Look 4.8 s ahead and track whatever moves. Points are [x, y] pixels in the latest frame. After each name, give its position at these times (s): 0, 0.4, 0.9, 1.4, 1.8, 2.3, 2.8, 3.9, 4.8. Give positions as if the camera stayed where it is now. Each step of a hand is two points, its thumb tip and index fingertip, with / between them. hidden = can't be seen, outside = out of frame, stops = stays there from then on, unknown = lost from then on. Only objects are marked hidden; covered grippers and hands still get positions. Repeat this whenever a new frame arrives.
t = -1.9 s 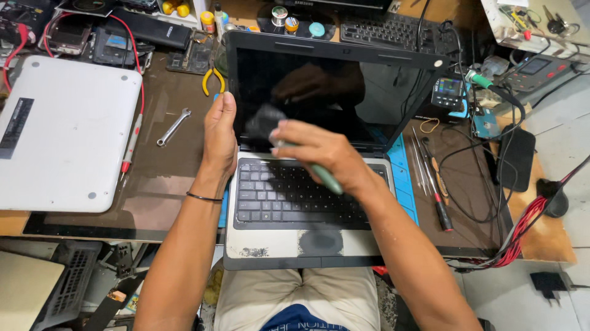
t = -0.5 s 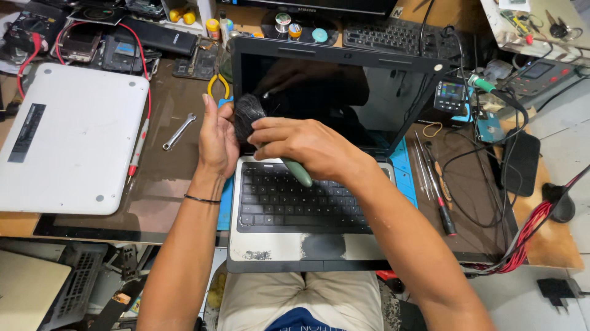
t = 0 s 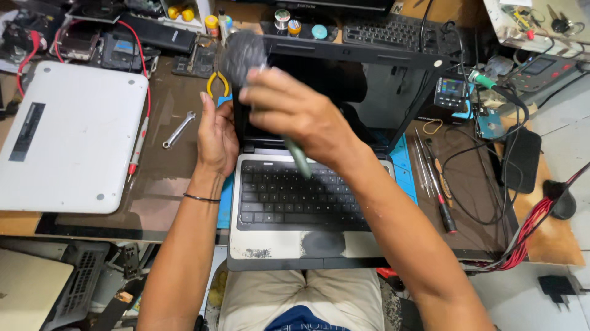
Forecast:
green-handled paintbrush: [267, 99] [267, 148] [415, 165] [464, 106] [399, 164] [343, 158] [305, 133] [398, 164] [301, 171]
left hand: [202, 100]/[252, 101] [205, 100]/[251, 102] [225, 107]/[236, 109] [225, 105]/[234, 110] [224, 109]/[234, 111] [224, 110]/[235, 111] [226, 110]/[238, 112] [225, 112]/[236, 118] [228, 102]/[243, 99]
right hand: [265, 122]/[255, 126] [264, 164]/[257, 166] [416, 177]/[403, 170] [447, 112]/[439, 104] [401, 177]/[386, 170] [339, 163]/[327, 157] [306, 140]/[290, 130] [393, 172]/[380, 166] [303, 173]/[292, 169]

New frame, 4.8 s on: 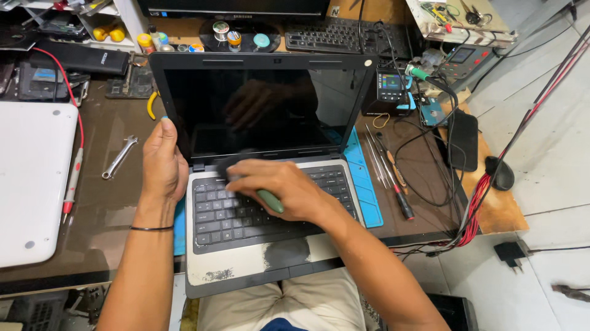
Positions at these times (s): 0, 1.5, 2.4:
green-handled paintbrush: [251, 186] [414, 187] [415, 187]
dark gray Compaq laptop: [267, 162] [270, 165] [281, 208]
left hand: [167, 125]/[184, 119] [138, 39]/[159, 44] [189, 260]/[210, 266]
right hand: [254, 188]/[241, 186] [411, 178]/[426, 160] [431, 210]/[389, 191]

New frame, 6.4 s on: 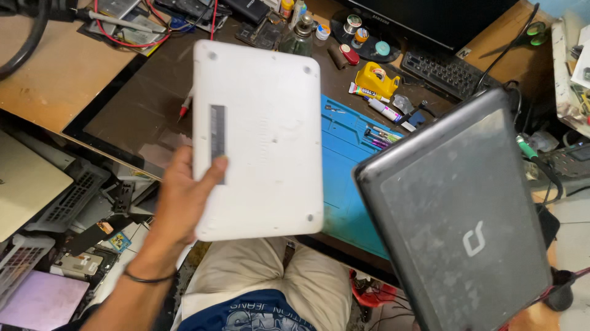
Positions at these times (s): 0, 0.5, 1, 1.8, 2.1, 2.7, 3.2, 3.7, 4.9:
dark gray Compaq laptop: hidden [471, 182] [434, 183] [307, 179] [245, 184] [24, 213] [42, 161] [45, 120] hidden
white Dell laptop: [258, 143] [329, 203] [309, 192] [325, 192] [330, 192] stops
left hand: [227, 162]/[211, 164] [330, 236]/[312, 223] [339, 229]/[320, 215] [290, 229]/[306, 223] [170, 250]/[205, 220] [55, 292]/[80, 263] outside [5, 194]/outside unknown

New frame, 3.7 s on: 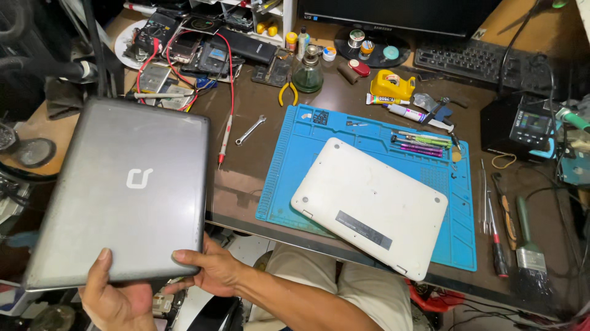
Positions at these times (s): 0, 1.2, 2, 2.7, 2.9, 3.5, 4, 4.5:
dark gray Compaq laptop: [124, 191] hidden [164, 149] [174, 140] [177, 137] [188, 141] stops
white Dell laptop: [371, 206] [371, 206] [371, 206] [371, 206] [371, 206] [370, 198] [376, 194] [383, 189]
right hand: [176, 260]/[172, 236] [392, 281]/[402, 239] [398, 282]/[428, 243] [411, 278]/[427, 234] [415, 277]/[439, 231] [417, 246]/[442, 223] [434, 245]/[468, 225] [440, 226]/[463, 206]

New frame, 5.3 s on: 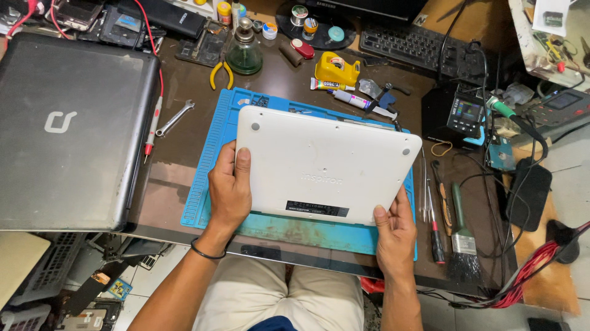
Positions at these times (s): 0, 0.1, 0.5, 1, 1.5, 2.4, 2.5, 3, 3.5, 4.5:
white Dell laptop: [323, 167] [323, 167] [320, 164] [323, 166] [322, 163] [346, 231] [345, 238] [317, 244] [305, 277] [322, 271]
left hand: [245, 157]/[250, 153] [246, 158]/[250, 153] [246, 159]/[252, 151] [243, 158]/[249, 151] [250, 154]/[252, 144] [257, 223]/[241, 190] [262, 220]/[250, 200] [253, 260]/[236, 232] [235, 327]/[192, 284] [241, 312]/[226, 289]
right hand: [379, 213]/[399, 185] [380, 213]/[399, 185] [379, 212]/[399, 185] [378, 213]/[401, 188] [373, 213]/[397, 187] [436, 252]/[428, 238] [427, 255]/[417, 243] [356, 292]/[340, 254] [351, 299]/[339, 264] [355, 260]/[344, 233]

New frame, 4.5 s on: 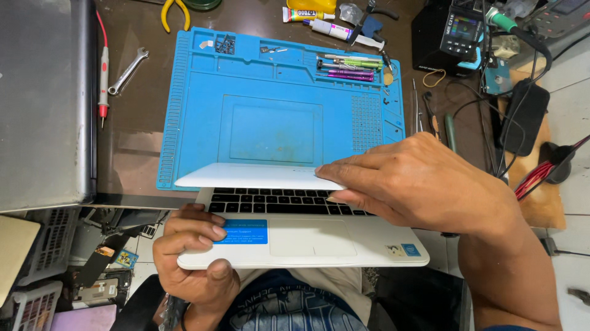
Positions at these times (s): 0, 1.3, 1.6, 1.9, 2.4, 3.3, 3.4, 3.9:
left hand: [220, 269]/[206, 248] [222, 279]/[183, 209] [216, 260]/[177, 196] [209, 257]/[163, 206] [185, 229]/[147, 206] [203, 158]/[201, 150] [204, 155]/[202, 149] [207, 146]/[207, 145]
right hand: [340, 202]/[327, 176] [492, 180]/[491, 165] [409, 224]/[406, 203] [378, 205]/[388, 185] [388, 202]/[383, 189] [374, 218]/[371, 208] [375, 217]/[370, 207] [372, 208]/[367, 204]

